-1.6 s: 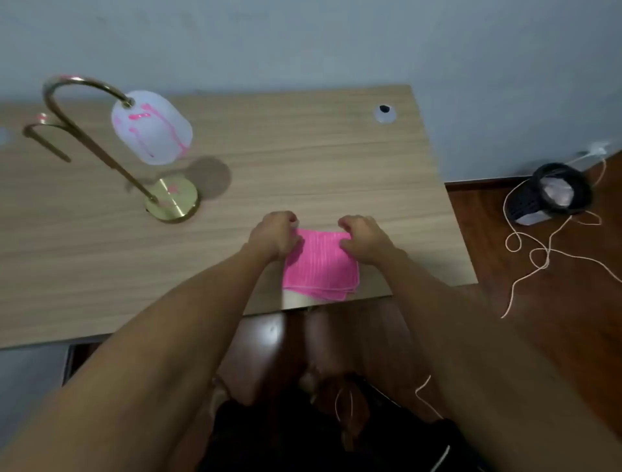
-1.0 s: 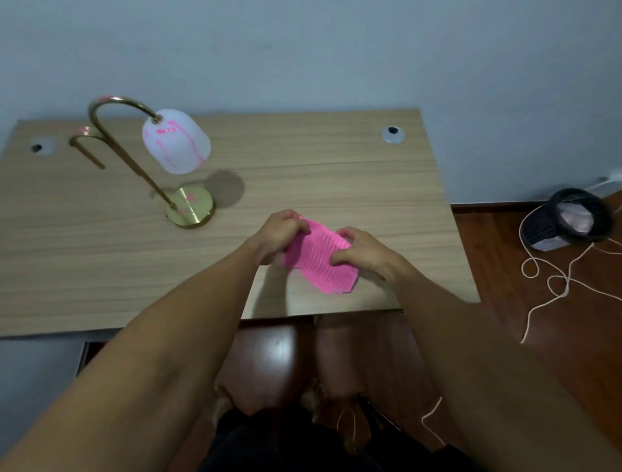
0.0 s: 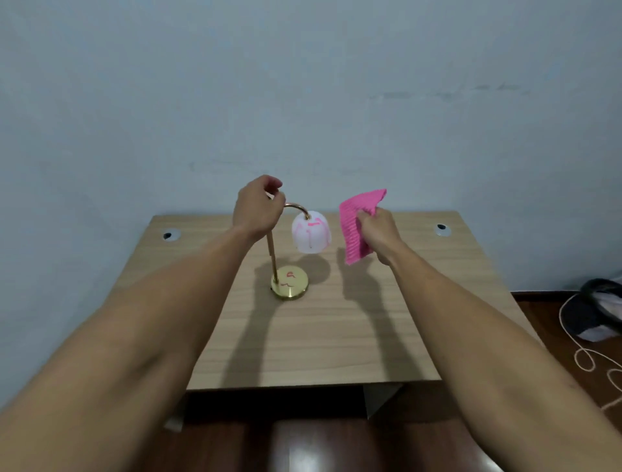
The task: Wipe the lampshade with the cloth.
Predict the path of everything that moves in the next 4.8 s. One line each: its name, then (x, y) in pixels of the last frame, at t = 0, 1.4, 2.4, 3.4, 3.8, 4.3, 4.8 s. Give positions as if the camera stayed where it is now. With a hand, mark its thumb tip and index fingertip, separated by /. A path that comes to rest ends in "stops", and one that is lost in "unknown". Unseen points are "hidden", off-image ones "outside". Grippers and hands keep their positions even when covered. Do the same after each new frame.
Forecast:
pink cloth: (358, 222) (317, 228) (312, 225) (310, 240) (306, 242) (305, 236) (300, 232)
left hand: (278, 194)/(280, 188) (271, 215)/(274, 222) (270, 218)/(274, 222) stops
right hand: (361, 215)/(352, 224) (310, 241)/(321, 220) (311, 249)/(308, 219) (306, 271)/(310, 237) (300, 270)/(302, 239) (309, 260)/(302, 234) (294, 257)/(291, 230)

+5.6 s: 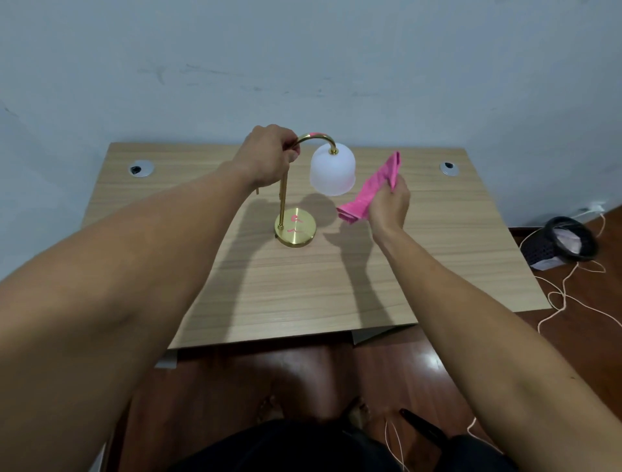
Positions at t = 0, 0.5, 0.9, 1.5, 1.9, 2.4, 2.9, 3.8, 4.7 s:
pink cloth: (372, 189) (331, 239) (337, 159) (374, 146) (320, 148) (316, 147) (310, 148) (306, 163) (299, 208)
left hand: (291, 152)/(297, 157) (288, 153)/(294, 157) (289, 152)/(294, 158) (280, 177)/(256, 136) (266, 185)/(263, 185) (266, 185)/(264, 188) stops
right hand: (385, 178)/(377, 174) (344, 233)/(338, 220) (343, 186)/(342, 145) (380, 144)/(368, 143) (294, 147)/(295, 119) (307, 157)/(317, 126) (312, 173)/(299, 136) (315, 151)/(312, 146) (310, 192)/(297, 185)

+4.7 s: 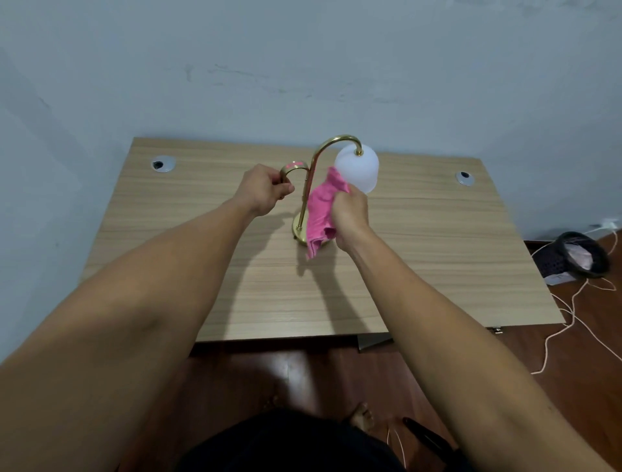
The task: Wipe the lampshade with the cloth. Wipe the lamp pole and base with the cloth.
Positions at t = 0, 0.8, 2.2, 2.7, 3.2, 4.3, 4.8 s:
pink cloth: (324, 209) (304, 170) (296, 174) (304, 180) (326, 217) (323, 205) (331, 218)
left hand: (290, 188)/(288, 191) (277, 205)/(287, 200) (283, 200)/(288, 201) (287, 198)/(289, 202) (287, 198)/(292, 199) (313, 185)/(307, 197) (313, 185)/(307, 197)
right hand: (335, 194)/(323, 187) (299, 199)/(284, 168) (310, 194)/(292, 189) (302, 182)/(293, 175) (342, 210)/(331, 193) (325, 216)/(323, 204) (326, 234)/(314, 218)

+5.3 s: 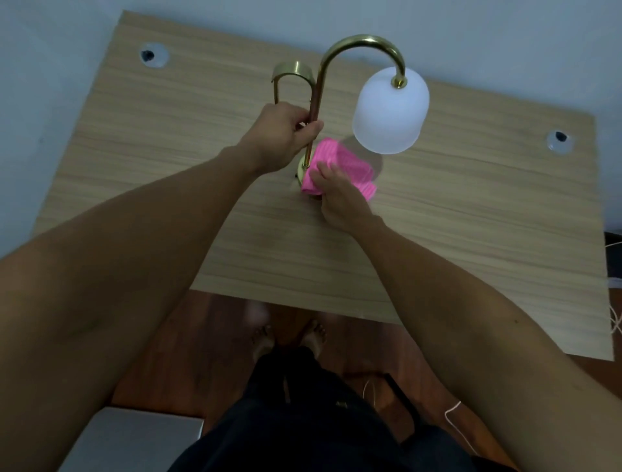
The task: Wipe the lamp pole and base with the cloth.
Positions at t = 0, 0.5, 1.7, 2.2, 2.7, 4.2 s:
pink cloth: (339, 169) (341, 180) (342, 155) (352, 185) (353, 175) (269, 210)
right hand: (329, 193)/(313, 178) (330, 202)/(317, 188) (332, 172)/(318, 151) (344, 205)/(332, 179) (340, 189)/(339, 164) (269, 208)/(257, 202)

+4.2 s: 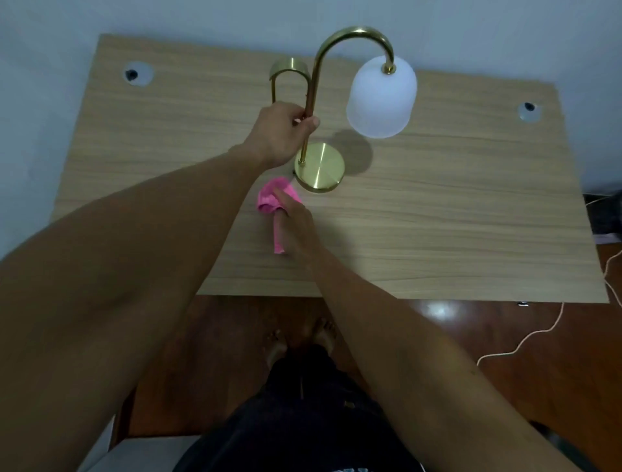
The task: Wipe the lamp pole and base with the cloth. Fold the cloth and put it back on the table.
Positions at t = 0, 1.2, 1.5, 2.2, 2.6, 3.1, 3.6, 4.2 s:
pink cloth: (277, 204) (432, 219) (477, 229) (485, 242) (478, 242) stops
left hand: (317, 117)/(311, 129) (411, 191)/(408, 194) (462, 200)/(447, 206) (459, 219)/(443, 225) (417, 211)/(406, 218) (326, 206)/(318, 206) (298, 217)/(286, 200) (297, 224)/(281, 196)
right hand: (277, 202)/(264, 199) (461, 198)/(448, 205) (501, 212)/(487, 211) (516, 220)/(511, 226) (488, 205)/(476, 207) (400, 204)/(390, 207) (367, 210)/(363, 204) (331, 225)/(347, 198)

